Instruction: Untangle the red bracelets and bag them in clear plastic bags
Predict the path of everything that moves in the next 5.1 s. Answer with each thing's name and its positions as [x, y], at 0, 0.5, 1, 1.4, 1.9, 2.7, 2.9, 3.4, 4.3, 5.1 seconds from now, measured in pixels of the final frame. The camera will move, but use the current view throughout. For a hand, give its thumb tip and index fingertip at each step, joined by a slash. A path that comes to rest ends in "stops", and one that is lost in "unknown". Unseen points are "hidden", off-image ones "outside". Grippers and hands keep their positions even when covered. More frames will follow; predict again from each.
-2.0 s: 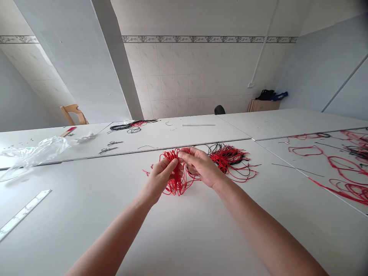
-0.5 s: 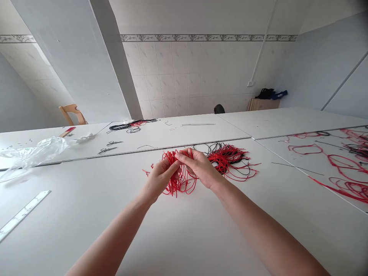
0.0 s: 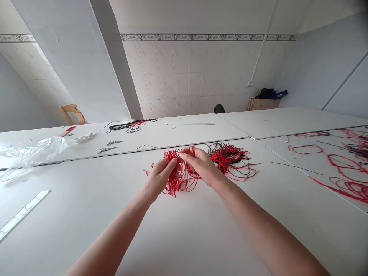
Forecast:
left hand: [180, 157]/[179, 170] [179, 156]/[180, 166] [183, 158]/[176, 171] [182, 158]/[179, 171] [175, 156]/[182, 161] [176, 158]/[171, 176] [174, 157]/[180, 166] [172, 158]/[178, 167] [166, 152]/[174, 157] [174, 159]/[181, 153]
right hand: [179, 153]/[182, 157] [188, 142]/[193, 151] [176, 155]/[183, 160] [177, 155]/[186, 160] [195, 143]/[200, 148] [172, 156]/[181, 162] [185, 150]/[189, 155] [177, 154]/[184, 160] [182, 154]/[186, 157] [173, 157]/[185, 166]

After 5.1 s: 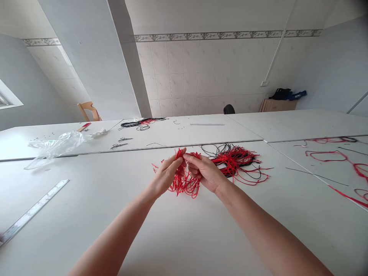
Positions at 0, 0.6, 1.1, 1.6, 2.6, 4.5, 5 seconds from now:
bundle of red cord bracelets: [185, 176] [186, 175] [186, 175] [188, 172] [187, 175] [180, 183] [179, 184]
long metal ruler: [36, 209] [36, 209] [36, 209] [36, 209] [36, 209] hidden [60, 188]
left hand: [183, 157]/[190, 152] [184, 159]/[189, 159] [182, 163]/[190, 160] [182, 155]/[188, 153] [184, 157]/[184, 169] unknown
right hand: [183, 155]/[195, 165] [191, 150]/[196, 158] [182, 157]/[193, 164] unknown

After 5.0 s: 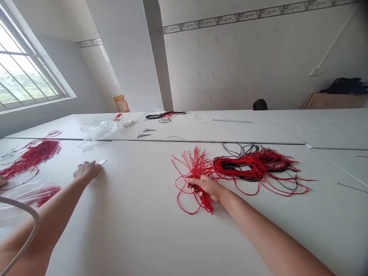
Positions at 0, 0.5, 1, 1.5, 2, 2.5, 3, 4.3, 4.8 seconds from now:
bundle of red cord bracelets: [198, 178] [196, 180] [197, 179] [198, 179] [219, 177] [273, 193] [293, 212] [253, 166] [239, 191]
clear plastic bag with green mark: [101, 131] [101, 131] [101, 131] [101, 131] [148, 154] [149, 158] stops
long metal ruler: [99, 165] [96, 167] [92, 169] [89, 176] [83, 189] stops
right hand: [184, 181]/[187, 183] [184, 183]/[187, 184] [184, 182]/[187, 184] [185, 187]/[188, 184] [239, 194]/[245, 190] [277, 179]/[298, 183] [357, 178]/[321, 169] outside/[367, 102] [261, 138]/[250, 135]

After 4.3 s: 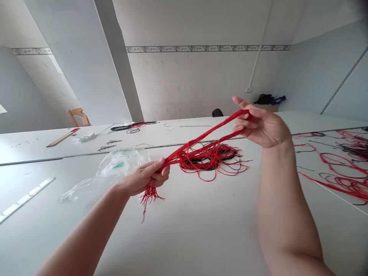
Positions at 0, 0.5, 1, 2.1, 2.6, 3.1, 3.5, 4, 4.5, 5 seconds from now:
bundle of red cord bracelets: [190, 149] [180, 169] [185, 167] [170, 177] [158, 178] [162, 179] [156, 182] [156, 180] stops
left hand: [168, 161]/[161, 178] [168, 183]/[170, 176] [174, 171]/[170, 177] unknown
right hand: [243, 110]/[237, 99] [187, 125]/[181, 124] [186, 124]/[181, 123] [165, 138]/[159, 157] [160, 155]/[170, 169] [161, 151]/[176, 160] [157, 167]/[176, 172] [158, 164]/[168, 170] [160, 152]/[161, 156] [156, 154]/[159, 161]

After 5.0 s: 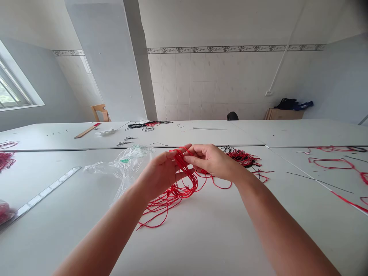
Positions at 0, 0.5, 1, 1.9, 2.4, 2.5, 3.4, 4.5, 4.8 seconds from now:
bundle of red cord bracelets: [181, 180] [181, 179] [180, 178] [181, 179] [181, 178] [181, 177] [178, 166] [179, 174] [177, 175]
left hand: [179, 153]/[191, 149] [174, 153]/[189, 147] [178, 155]/[191, 147] [177, 159]/[191, 149] [176, 158]/[192, 148] [176, 155]/[192, 145] [178, 155]/[192, 150] [175, 159]/[190, 163] [175, 159]/[188, 164]
right hand: [183, 156]/[184, 163] [187, 154]/[185, 157] [184, 155]/[181, 157] [183, 159]/[179, 158] [190, 152]/[192, 156] [190, 151]/[191, 153] [183, 152]/[183, 159] [182, 159]/[178, 159] [180, 156]/[176, 156]

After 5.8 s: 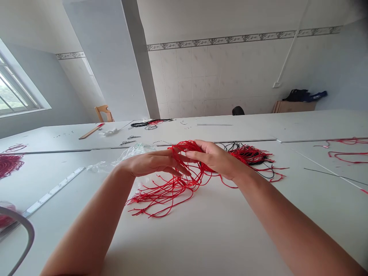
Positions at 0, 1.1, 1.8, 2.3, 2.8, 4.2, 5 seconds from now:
bundle of red cord bracelets: [181, 175] [181, 175] [190, 181] [215, 164] [216, 161] [203, 171] [228, 167]
left hand: [177, 161]/[191, 164] [180, 154]/[192, 163] [179, 141]/[186, 168] [213, 163]/[252, 193] [215, 170]/[220, 181] [187, 158]/[182, 168] [110, 160]/[105, 153]
right hand: [184, 151]/[178, 150] [178, 163]/[179, 160] [194, 160]/[202, 165] [238, 106]/[228, 124] [254, 101]/[244, 105] [187, 163]/[195, 161] [229, 168]/[231, 166]

